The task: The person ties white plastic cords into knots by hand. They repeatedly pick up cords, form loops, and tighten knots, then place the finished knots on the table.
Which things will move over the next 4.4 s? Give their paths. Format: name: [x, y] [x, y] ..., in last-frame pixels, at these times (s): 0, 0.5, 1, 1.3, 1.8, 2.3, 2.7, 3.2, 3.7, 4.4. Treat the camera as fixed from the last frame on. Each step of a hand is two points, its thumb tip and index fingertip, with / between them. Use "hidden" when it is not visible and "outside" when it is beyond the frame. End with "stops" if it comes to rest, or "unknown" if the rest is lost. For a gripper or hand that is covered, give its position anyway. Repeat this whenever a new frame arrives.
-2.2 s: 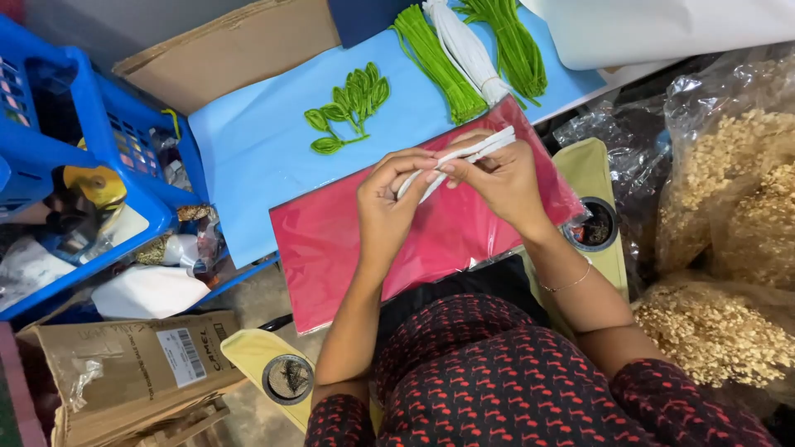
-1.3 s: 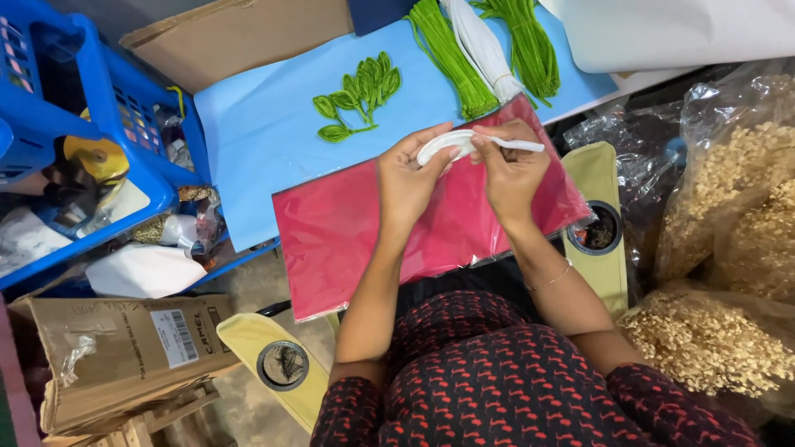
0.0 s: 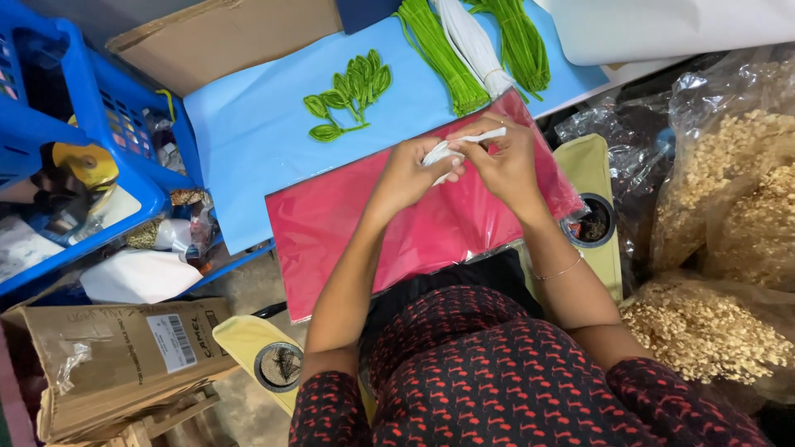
left hand: [463, 161]/[459, 166] [459, 161]/[457, 169] [460, 172]/[458, 155] [463, 170]/[463, 151] [456, 149]/[454, 144] [449, 159]/[445, 148] [447, 146]/[439, 136] [445, 158]/[430, 137] [440, 165]/[436, 138] [443, 160]/[443, 143]
right hand: [448, 140]/[450, 137] [451, 145]/[454, 138] [459, 134]/[463, 125] [462, 136]/[464, 128] [462, 137]/[464, 130] [454, 145]/[461, 132] [457, 139]/[464, 120] [453, 151]/[458, 130] [450, 152]/[450, 149] [450, 143]/[455, 138]

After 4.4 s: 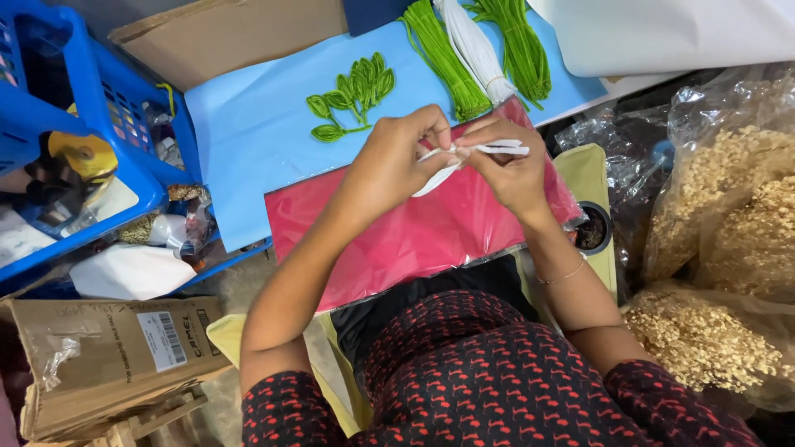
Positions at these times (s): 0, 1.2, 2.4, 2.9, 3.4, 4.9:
looped white pipe cleaner piece: [456, 153] [459, 145] [457, 155] [463, 160] [465, 168] [438, 134]
left hand: [449, 163]/[449, 146] [452, 154]/[453, 143] [452, 162]/[453, 151] [454, 166]/[451, 153] [461, 177]/[456, 160] [430, 138]/[428, 142]
right hand: [456, 147]/[461, 142] [462, 148]/[474, 135] [462, 155]/[464, 142] [475, 149]/[479, 139] [479, 155]/[482, 141] [445, 154]/[448, 135]

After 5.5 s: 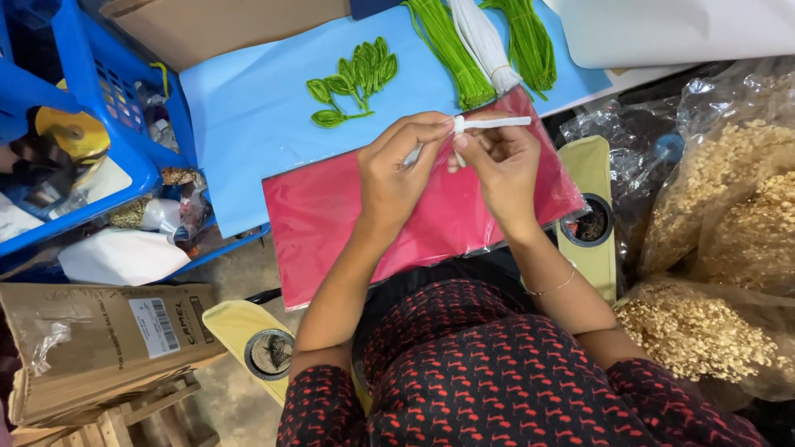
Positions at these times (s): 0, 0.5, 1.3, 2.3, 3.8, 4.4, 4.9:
looped white pipe cleaner piece: [457, 125] [462, 134] [463, 132] [452, 133] [445, 156] [455, 129] [453, 132]
left hand: [447, 126]/[452, 131] [449, 139]/[457, 136] [452, 134]/[456, 137] [448, 131]/[445, 119] [440, 151]/[441, 135] [448, 138]/[448, 129] [449, 140]/[454, 127]
right hand: [456, 135]/[461, 123] [464, 138]/[471, 132] [457, 140]/[467, 129] [454, 134]/[463, 123] [454, 146]/[446, 144] [463, 133]/[464, 120] [460, 136]/[481, 116]

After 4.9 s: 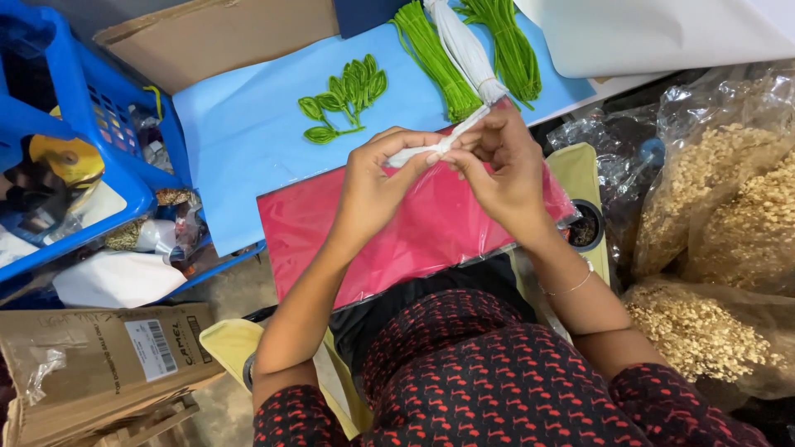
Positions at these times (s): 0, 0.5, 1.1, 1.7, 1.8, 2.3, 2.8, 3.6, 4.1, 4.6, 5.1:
looped white pipe cleaner piece: [442, 147] [443, 142] [450, 139] [452, 161] [454, 160] [450, 152] [453, 175] [449, 155] [440, 149] [436, 177] [464, 217]
left hand: [439, 154]/[443, 142] [437, 155]/[442, 137] [439, 152]/[443, 146] [450, 167]/[454, 144] [452, 167]/[450, 143] [448, 161]/[447, 124] [447, 179]/[451, 161] [444, 153]/[450, 148] [460, 164]/[456, 161] [449, 190]/[462, 183] [464, 218]/[478, 240]
right hand: [450, 150]/[469, 130] [447, 144]/[455, 136] [454, 145]/[461, 135] [459, 154]/[485, 147] [464, 157]/[478, 148] [482, 172]/[501, 131] [472, 111]/[484, 77] [463, 142]/[466, 135] [455, 136]/[452, 121] [570, 80]/[522, 72] [453, 183]/[447, 170]

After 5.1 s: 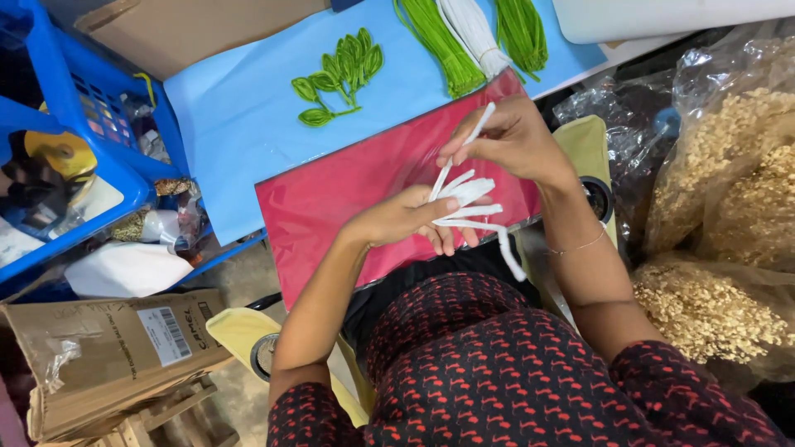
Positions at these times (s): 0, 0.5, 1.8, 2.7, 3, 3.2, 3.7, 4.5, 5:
looped white pipe cleaner piece: [462, 201] [467, 220] [427, 150] [448, 146] [446, 145] [444, 142] [447, 132] [454, 149] [451, 123]
left hand: [462, 202]/[478, 224] [463, 219]/[492, 237] [444, 164]/[459, 161] [425, 156]/[425, 125] [435, 144]/[433, 123] [437, 139]/[435, 120] [441, 131]/[441, 119] [445, 145]/[438, 165] [444, 118]/[444, 109]
right hand: [449, 166]/[444, 152] [464, 138]/[466, 127] [493, 152]/[446, 117] [456, 134]/[457, 125] [453, 134]/[455, 124] [450, 135]/[451, 119] [452, 116]/[451, 104] [448, 134]/[446, 122] [455, 110]/[459, 98]

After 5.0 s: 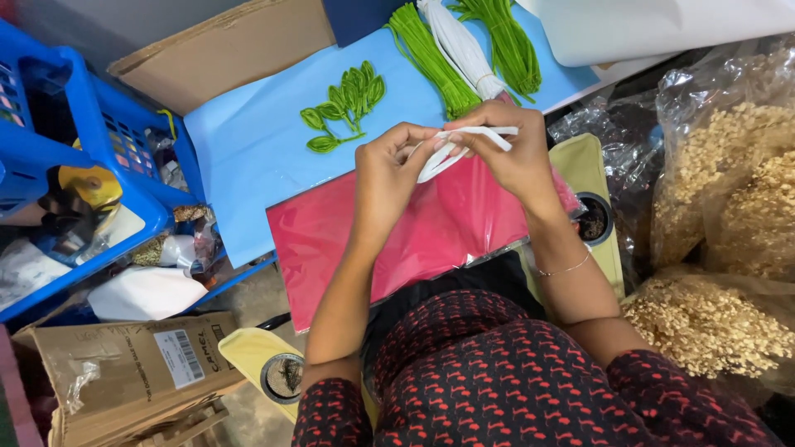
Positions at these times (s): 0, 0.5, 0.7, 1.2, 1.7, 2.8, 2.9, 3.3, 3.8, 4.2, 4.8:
looped white pipe cleaner piece: [447, 147] [446, 135] [447, 135] [450, 137] [448, 144] [446, 158] [444, 154] [437, 130] [440, 143] [439, 148] [444, 150]
left hand: [440, 142]/[439, 134] [447, 149]/[436, 124] [447, 144]/[440, 113] [454, 145]/[447, 134] [441, 149]/[442, 142] [438, 155]/[414, 127] [435, 154]/[419, 132] [437, 140]/[434, 120] [433, 148]/[436, 139] stops
right hand: [450, 135]/[453, 123] [453, 125]/[456, 119] [444, 123]/[449, 119] [444, 128]/[452, 121] [447, 142]/[457, 130] [443, 148]/[447, 146] [442, 146]/[448, 147] [440, 118]/[444, 119] [441, 135]/[446, 127] [449, 151]/[450, 132] [452, 142]/[462, 129]

